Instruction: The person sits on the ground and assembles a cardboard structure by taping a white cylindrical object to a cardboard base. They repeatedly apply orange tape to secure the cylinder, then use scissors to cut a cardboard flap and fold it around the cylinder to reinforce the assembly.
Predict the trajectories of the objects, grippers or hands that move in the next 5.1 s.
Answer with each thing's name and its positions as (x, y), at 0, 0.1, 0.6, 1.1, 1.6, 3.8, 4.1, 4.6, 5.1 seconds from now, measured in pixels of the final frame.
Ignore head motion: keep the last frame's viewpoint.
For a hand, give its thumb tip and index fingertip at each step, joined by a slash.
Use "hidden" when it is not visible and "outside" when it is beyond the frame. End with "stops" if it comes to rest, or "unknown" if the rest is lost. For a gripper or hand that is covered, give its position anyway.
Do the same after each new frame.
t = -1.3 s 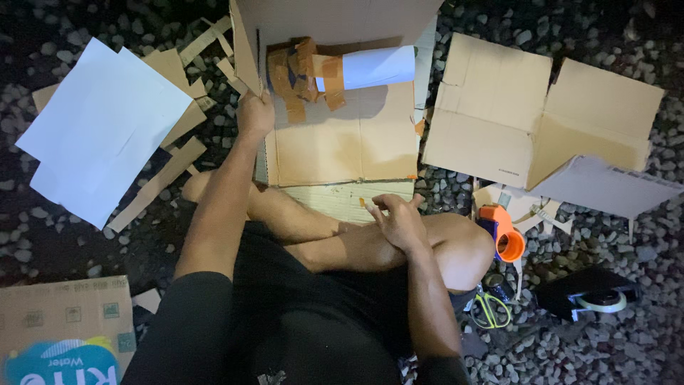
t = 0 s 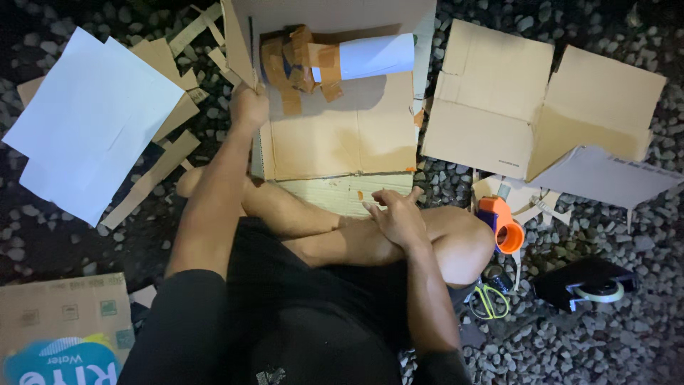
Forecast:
cardboard structure with taped white cylinder: (333, 79) (330, 76) (325, 74) (319, 65) (315, 63) hidden (323, 101) (320, 87) (317, 79)
left hand: (265, 72)/(259, 71) (260, 64)/(253, 66) (251, 42)/(243, 56) stops
right hand: (367, 205)/(375, 199) (368, 205)/(376, 199) (366, 200)/(374, 190) (359, 190)/(366, 178) (358, 188)/(364, 175) (498, 280)/(518, 277) (491, 269)/(511, 269) (368, 153)/(367, 124) (274, 94)/(271, 85)

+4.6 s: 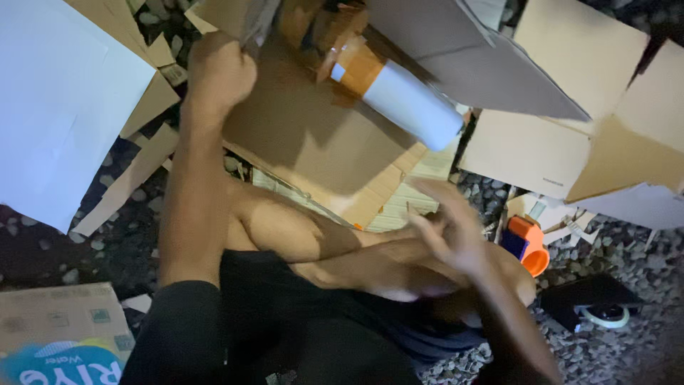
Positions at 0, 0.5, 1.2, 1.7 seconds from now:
cardboard structure with taped white cylinder: (351, 94) (350, 88) (353, 94) (368, 101)
left hand: (243, 49)/(238, 54) (246, 54)/(238, 53) (243, 52)/(237, 56) (261, 39)/(250, 35)
right hand: (418, 220)/(421, 185) (288, 102)/(283, 85) (550, 211)/(566, 200) (438, 25)/(438, 10)

